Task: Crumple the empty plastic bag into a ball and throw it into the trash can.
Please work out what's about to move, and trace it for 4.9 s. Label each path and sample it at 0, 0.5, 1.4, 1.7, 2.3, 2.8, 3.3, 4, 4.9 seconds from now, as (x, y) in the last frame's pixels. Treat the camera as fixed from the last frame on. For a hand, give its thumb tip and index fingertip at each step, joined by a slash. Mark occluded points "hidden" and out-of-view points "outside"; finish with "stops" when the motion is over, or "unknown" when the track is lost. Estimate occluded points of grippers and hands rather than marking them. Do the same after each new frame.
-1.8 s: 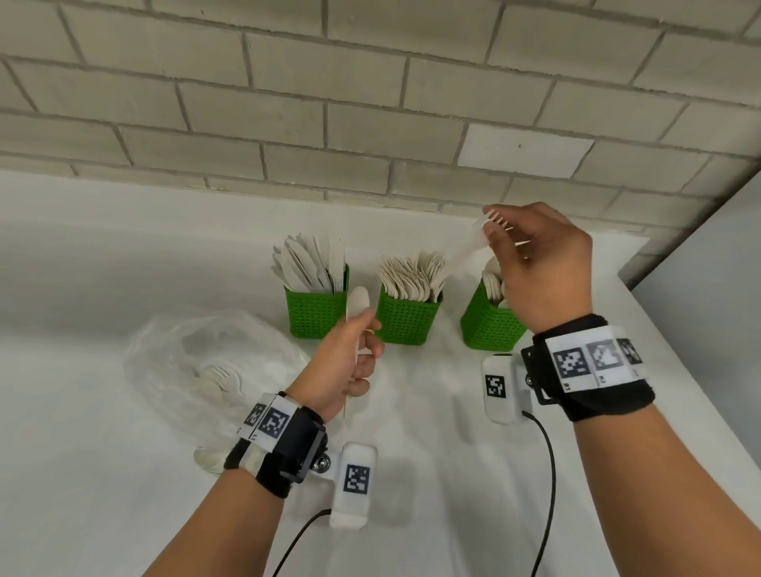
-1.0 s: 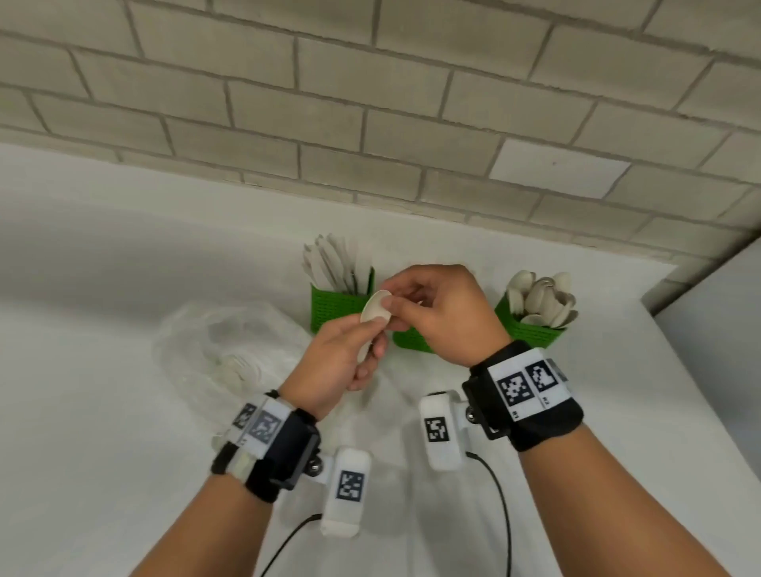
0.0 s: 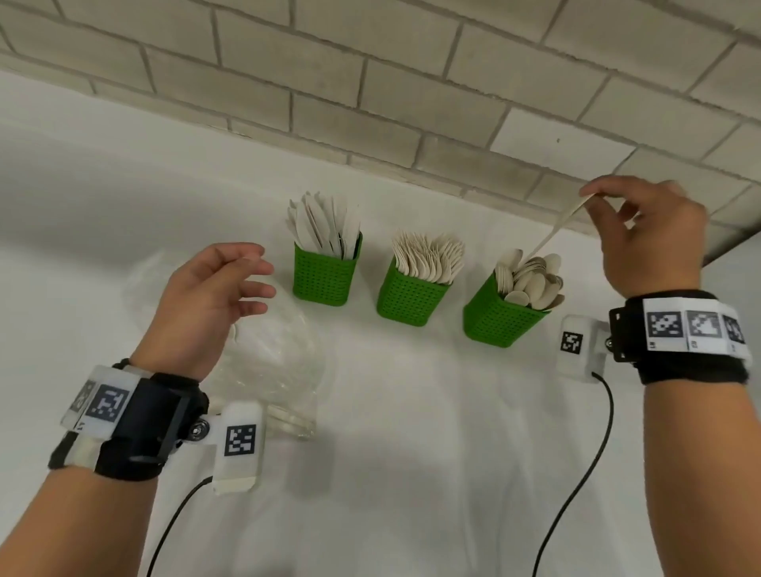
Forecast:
clear plastic bag: (256, 351) (256, 351) (247, 298) (221, 308) (246, 253) (285, 253) (246, 263) (218, 314) (236, 363)
bunch of white plastic cutlery: (279, 416) (279, 416) (255, 334) (253, 321) (297, 289) (298, 293) (282, 299) (287, 335) (355, 302)
left hand: (251, 258)/(261, 250) (210, 338)/(158, 274) (199, 312)/(196, 311) (180, 293)/(171, 301) (238, 324)/(227, 324) (240, 316)/(242, 306) (200, 282)/(206, 282) (183, 305)/(176, 300) (166, 283)/(163, 259)
right hand: (592, 199)/(579, 192) (396, 261)/(379, 256) (211, 360)/(237, 326) (212, 361)/(218, 351) (240, 291)/(246, 276) (235, 325)/(256, 299) (237, 337)/(242, 311) (247, 375)/(240, 363) (298, 316)/(300, 318)

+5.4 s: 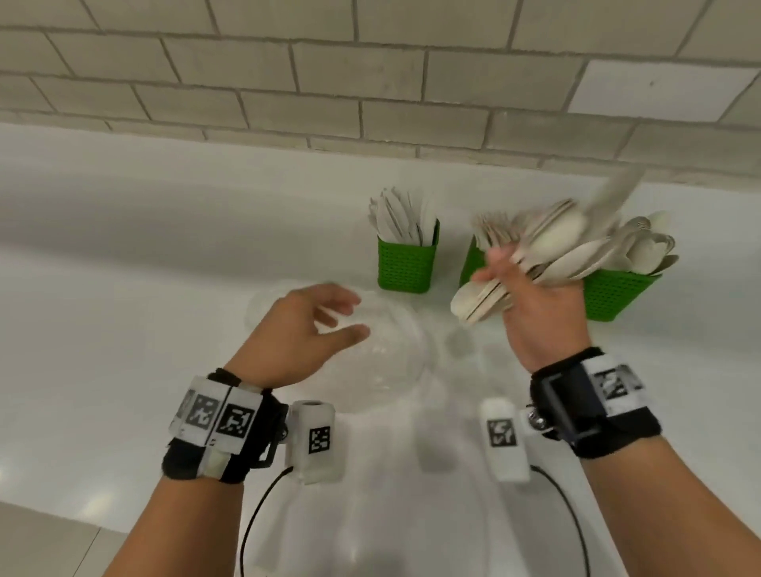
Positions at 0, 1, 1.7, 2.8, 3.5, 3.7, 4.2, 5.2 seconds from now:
bunch of white plastic cutlery: (547, 256) (508, 331) (489, 314) (481, 284) (483, 286) (479, 289) (474, 287) (479, 299)
white plastic spoon: hidden hidden (541, 316) (655, 206) (681, 188) (698, 172) (670, 193) hidden
white plastic forks: hidden hidden hidden (499, 278) (502, 280) (498, 284) (492, 282) (506, 292)
left hand: (374, 325)/(366, 299) (533, 324)/(545, 340) (516, 319)/(530, 326) (508, 267)/(525, 268) (513, 271)/(528, 270) (508, 273)/(523, 273) (500, 272)/(516, 270) (518, 288)/(536, 289)
right hand: (488, 257)/(501, 256) (532, 375)/(535, 375) (561, 271)/(559, 258) (656, 177)/(654, 156) (695, 143)/(699, 140) (744, 114)/(740, 104) (714, 163)/(691, 126) (517, 249)/(521, 262)

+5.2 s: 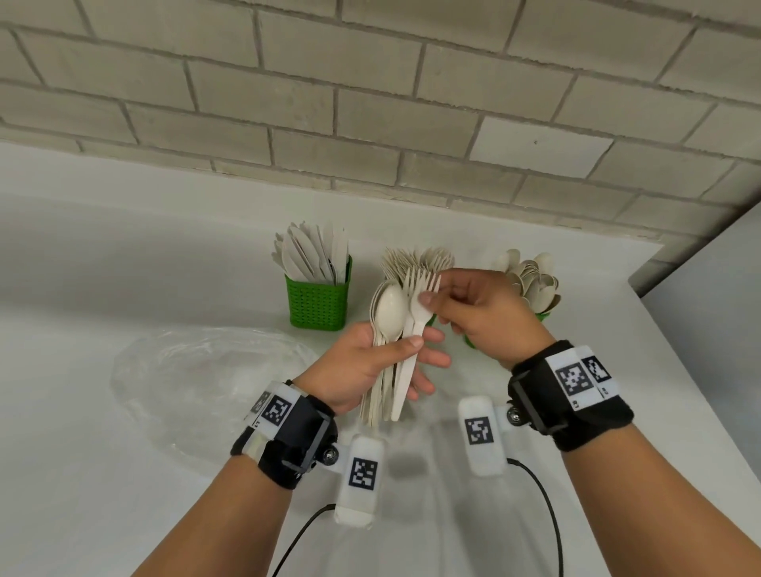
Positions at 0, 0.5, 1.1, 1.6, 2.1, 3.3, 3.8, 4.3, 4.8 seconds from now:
bunch of white plastic cutlery: (385, 347) (383, 346) (348, 329) (357, 330) (359, 340) (369, 340) (377, 331) (389, 337) (405, 316)
white plastic forks: (413, 339) (423, 346) (449, 231) (424, 256) hidden hidden hidden hidden hidden
white plastic spoon: hidden hidden hidden hidden (389, 328) (417, 312) (535, 254) hidden hidden
left hand: (422, 337)/(440, 336) (415, 337)/(429, 337) (379, 310)/(392, 307) (391, 310)/(400, 311) (392, 318)/(412, 320) (396, 323)/(415, 323) (407, 315)/(423, 320) (425, 323)/(435, 333) (394, 318)/(413, 339)
right hand: (422, 295)/(427, 307) (428, 295)/(420, 303) (462, 198)/(462, 194) (402, 241)/(407, 232) (395, 295)/(386, 295) (435, 266)/(432, 256) (555, 231)/(538, 221) (383, 294)/(381, 273) (430, 267)/(427, 243)

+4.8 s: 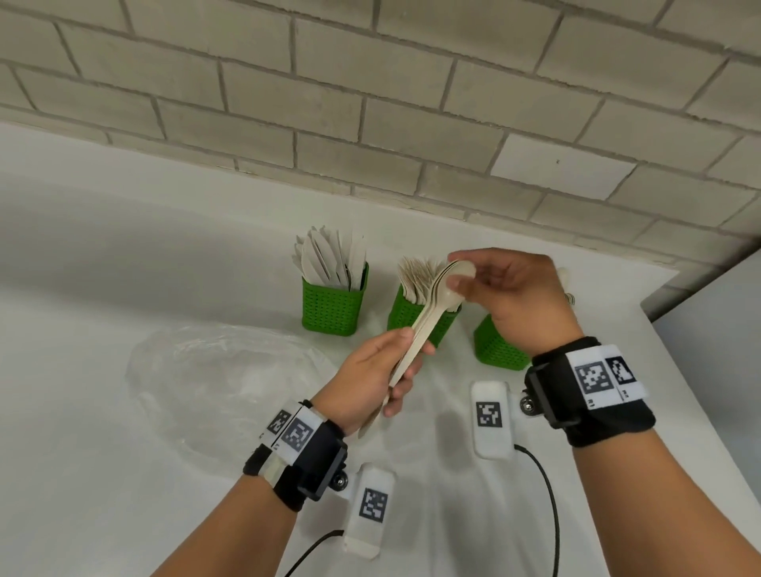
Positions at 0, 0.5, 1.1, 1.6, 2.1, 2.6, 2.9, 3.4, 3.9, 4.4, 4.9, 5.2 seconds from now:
bunch of white plastic cutlery: (422, 327) (431, 332) (431, 330) (441, 345) (580, 257) (536, 273) (531, 274) (535, 286) (554, 290) (534, 288) hidden hidden
white plastic spoon: hidden (399, 328) (403, 308) (417, 328) (414, 310) (405, 309) (408, 307) (525, 228) (518, 231) (511, 235) (432, 271) (437, 274)
left hand: (411, 329)/(428, 351) (428, 330)/(437, 340) (420, 313)/(431, 339) (436, 321)/(457, 347) (425, 305)/(453, 323) (418, 303)/(445, 326) (427, 301)/(447, 317) (555, 244)/(534, 233) (534, 276)/(537, 275) (512, 248)/(523, 235) (421, 215)/(450, 210) (395, 243)/(407, 244)
right hand: (450, 281)/(449, 257) (450, 295)/(454, 270) (444, 294)/(457, 285) (458, 307)/(458, 286) (614, 227)/(609, 209) (554, 254)/(554, 254) (549, 267)/(551, 258) (551, 270)/(550, 265) (573, 272)/(562, 270) (528, 294)/(554, 241) (469, 302)/(485, 246) (488, 276)/(475, 261)

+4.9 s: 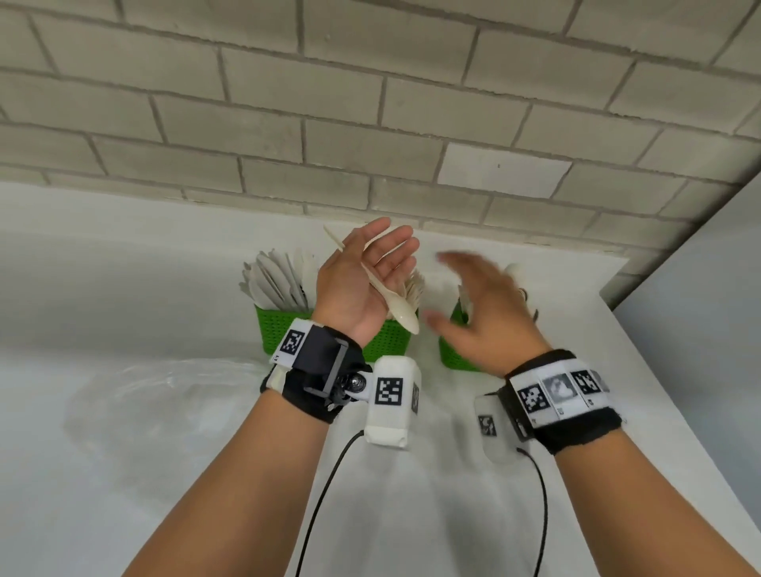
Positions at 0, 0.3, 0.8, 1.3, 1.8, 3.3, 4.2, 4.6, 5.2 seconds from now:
clear plastic bag: (160, 428) (160, 428) (160, 428) (194, 414) (240, 395) (370, 359) (366, 375) (423, 407) outside
white plastic spoon: (378, 285) (381, 289) (498, 283) hidden hidden hidden hidden hidden hidden
left hand: (361, 231)/(389, 225) (339, 261)/(352, 261) (263, 350)/(256, 339) (278, 436)/(290, 400) (227, 355)/(231, 323) (363, 357)/(362, 307) (385, 306)/(420, 306) (403, 331)/(468, 369) outside
right hand: (416, 313)/(429, 256) (428, 286)/(413, 274) (505, 266)/(513, 263) (461, 238)/(466, 230) (308, 372)/(317, 384) (408, 332)/(402, 280) (328, 413)/(331, 320) (399, 381)/(412, 365) outside

